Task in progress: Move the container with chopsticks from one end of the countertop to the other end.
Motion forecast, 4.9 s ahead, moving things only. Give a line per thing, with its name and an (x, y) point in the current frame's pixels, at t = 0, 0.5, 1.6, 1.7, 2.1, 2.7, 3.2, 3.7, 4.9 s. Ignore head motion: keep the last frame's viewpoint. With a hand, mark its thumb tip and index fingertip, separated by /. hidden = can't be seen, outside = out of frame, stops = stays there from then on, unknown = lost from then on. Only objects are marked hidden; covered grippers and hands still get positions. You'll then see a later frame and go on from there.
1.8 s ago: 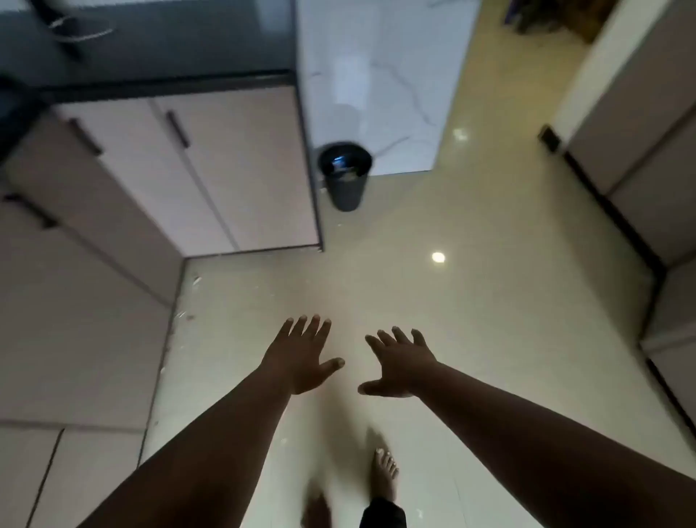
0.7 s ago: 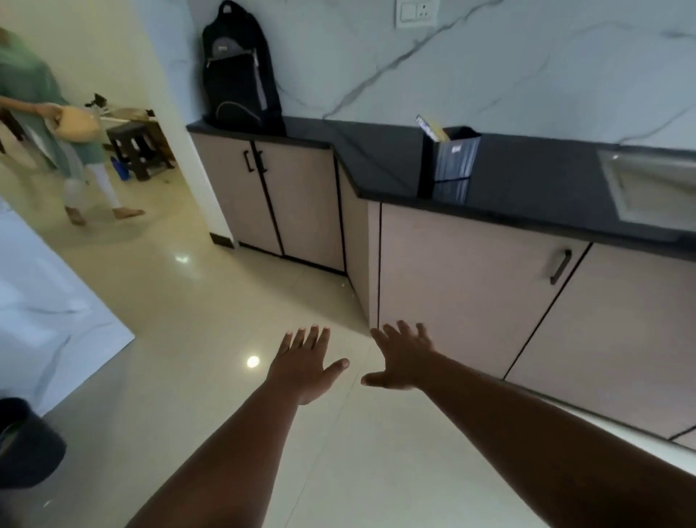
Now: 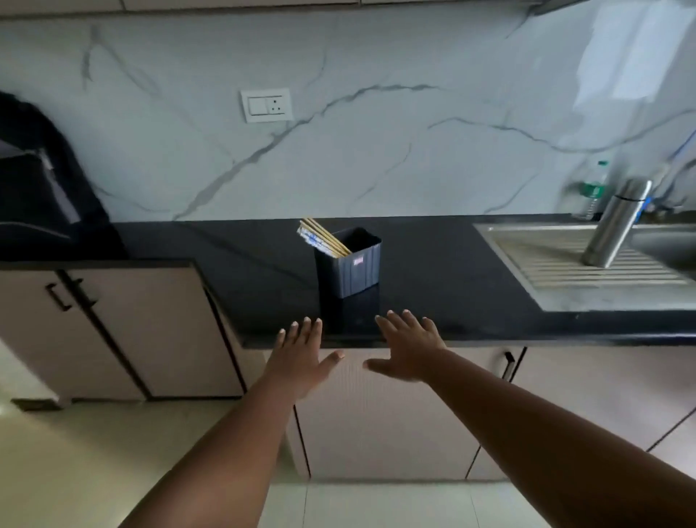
dark ribbed plastic container: (352, 263) (352, 263) (282, 347) (265, 388) outside hidden hidden hidden hidden
left hand: (340, 349)/(316, 315) (345, 250)/(317, 252) (269, 345)/(253, 335) (253, 398)/(233, 387) unknown
right hand: (364, 363)/(376, 312) (375, 238)/(389, 224) (290, 312)/(273, 299) (271, 350)/(251, 342) outside unknown

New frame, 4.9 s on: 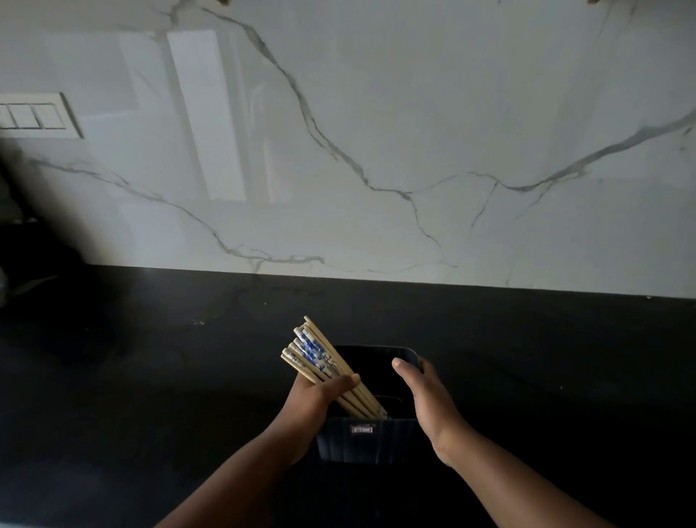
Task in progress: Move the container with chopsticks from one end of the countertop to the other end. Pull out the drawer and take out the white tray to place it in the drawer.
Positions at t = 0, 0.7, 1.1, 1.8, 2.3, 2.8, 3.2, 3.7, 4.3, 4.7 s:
left hand: (355, 381)/(350, 377) (325, 428)/(312, 364) (301, 488)/(278, 413) (317, 495)/(288, 430) (317, 497)/(290, 428) (318, 495)/(290, 428) (318, 495)/(289, 429) (317, 497)/(289, 431) (315, 494)/(288, 431) outside
right hand: (394, 361)/(396, 356) (426, 379)/(427, 379) (389, 474)/(405, 439) outside outside outside outside outside outside outside

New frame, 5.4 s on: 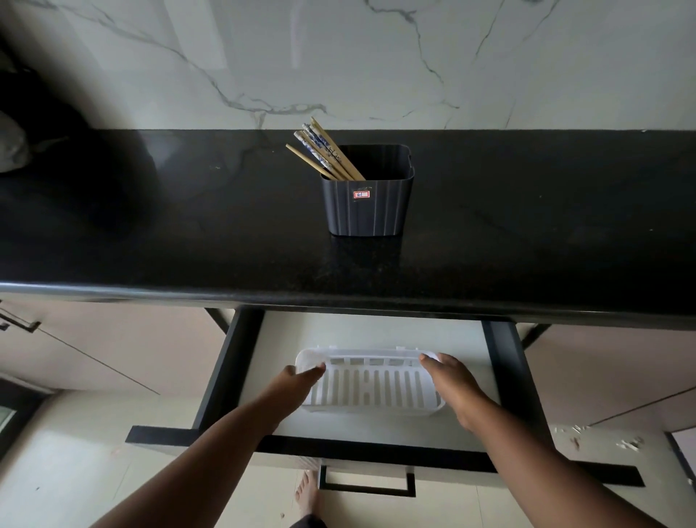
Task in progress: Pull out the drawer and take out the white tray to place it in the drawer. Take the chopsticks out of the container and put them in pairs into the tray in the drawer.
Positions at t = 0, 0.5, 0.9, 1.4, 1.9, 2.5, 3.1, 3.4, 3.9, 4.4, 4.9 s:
dark ribbed plastic container: (368, 191) (368, 191) (368, 191) (364, 187) (368, 205) (358, 202) stops
white slotted plastic tray: (371, 383) (366, 368) stops
wooden chopstick with blue pattern: hidden hidden hidden hidden hidden hidden hidden hidden (362, 124) (369, 50) (347, 47)
wooden chopstick with blue pattern: hidden hidden hidden hidden hidden hidden hidden hidden (369, 121) (381, 48) (388, 47)
left hand: (324, 362)/(311, 374) (338, 295)/(325, 262) (319, 274)/(297, 245) (326, 167)/(320, 171) (349, 217)/(344, 208) (311, 161)/(311, 163) (301, 177)/(313, 173) (285, 153)/(309, 160) (295, 137)/(308, 140) (375, 73)/(380, 73) (356, 49)/(366, 39)
right hand: (422, 352)/(435, 352) (412, 290)/(417, 270) (394, 290)/(414, 257) (407, 144)/(413, 173) (405, 192)/(411, 197) (354, 172)/(354, 168) (316, 208)/(319, 195) (312, 211)/(314, 203) (351, 88)/(353, 85) outside outside

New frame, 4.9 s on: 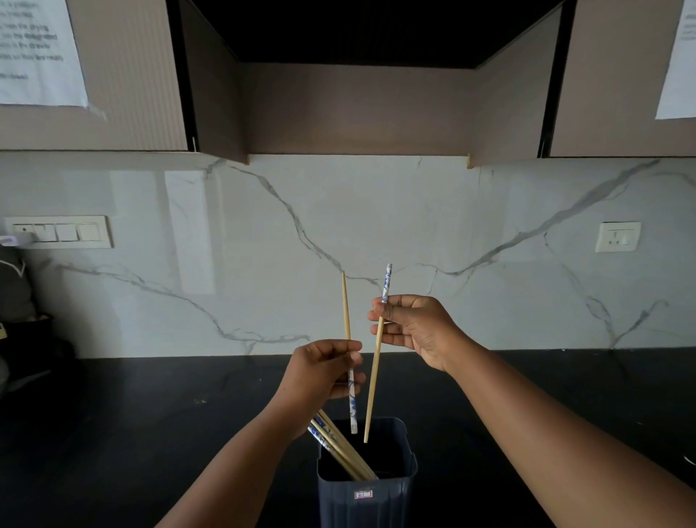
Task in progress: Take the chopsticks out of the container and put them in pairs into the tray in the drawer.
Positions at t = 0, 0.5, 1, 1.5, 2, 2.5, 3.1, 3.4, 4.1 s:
wooden chopstick with blue pattern: (349, 354) (348, 357) (359, 360) (349, 366) (357, 388) (351, 420) outside outside outside
wooden chopstick with blue pattern: (377, 353) (367, 299) (367, 356) (354, 362) (363, 386) (357, 414) outside outside outside
left hand: (356, 356)/(362, 349) (357, 372)/(356, 359) (367, 369)/(377, 366) (354, 376)/(363, 373) (362, 401)/(371, 398) (348, 433)/(351, 414) (304, 516)/(282, 476) stops
right hand: (373, 305)/(372, 303) (368, 315)/(354, 309) (371, 385)/(361, 380) (386, 343)/(377, 320) (353, 356)/(354, 350) (343, 418)/(344, 418) outside outside outside

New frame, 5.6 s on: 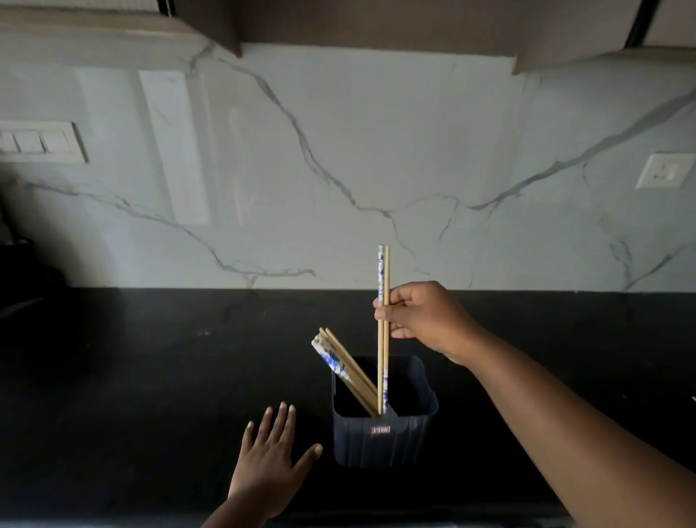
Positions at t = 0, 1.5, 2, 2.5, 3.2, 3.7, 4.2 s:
wooden chopstick with blue pattern: (386, 329) (377, 345) (377, 362) (384, 353) outside outside outside
wooden chopstick with blue pattern: (381, 329) (393, 341) (384, 358) (391, 350) outside outside outside
left hand: (317, 442)/(287, 401) (381, 290)/(380, 284) (392, 309)/(388, 311) (378, 301)/(376, 311) (325, 444)/(301, 411) (325, 444)/(299, 406) (324, 443)/(300, 405)
right hand: (376, 311)/(375, 311) (381, 305)/(377, 301) (372, 331)/(375, 322) (376, 346)/(377, 332) outside outside outside

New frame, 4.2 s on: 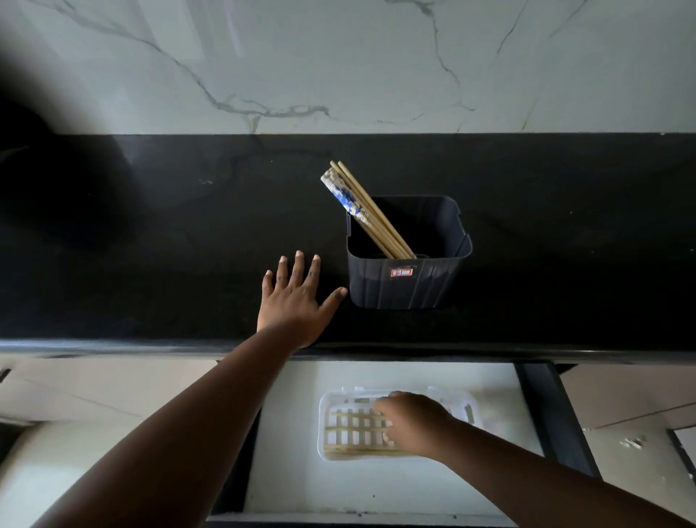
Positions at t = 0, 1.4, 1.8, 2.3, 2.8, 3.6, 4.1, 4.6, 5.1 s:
wooden chopstick with blue pattern: hidden hidden hidden hidden hidden (430, 80) (433, 66) (426, 70) (458, 91)
wooden chopstick with blue pattern: hidden hidden hidden (379, 212) (381, 213) (443, 80) (451, 63) (460, 101) (466, 98)
left hand: (341, 288)/(315, 253) (341, 286)/(313, 251) (341, 286)/(313, 250) (340, 286)/(312, 251) (340, 285)/(312, 250) (297, 171)/(296, 163) (437, 91)/(454, 66) (441, 61)/(455, 56) (446, 78)/(477, 92)
right hand: (394, 430)/(384, 416) (364, 223)/(373, 215) (362, 226)/(379, 225) (377, 210)/(384, 220) (377, 213)/(378, 208) (431, 20)/(423, 20) outside (471, 117)/(436, 107) (485, 116)/(444, 108)

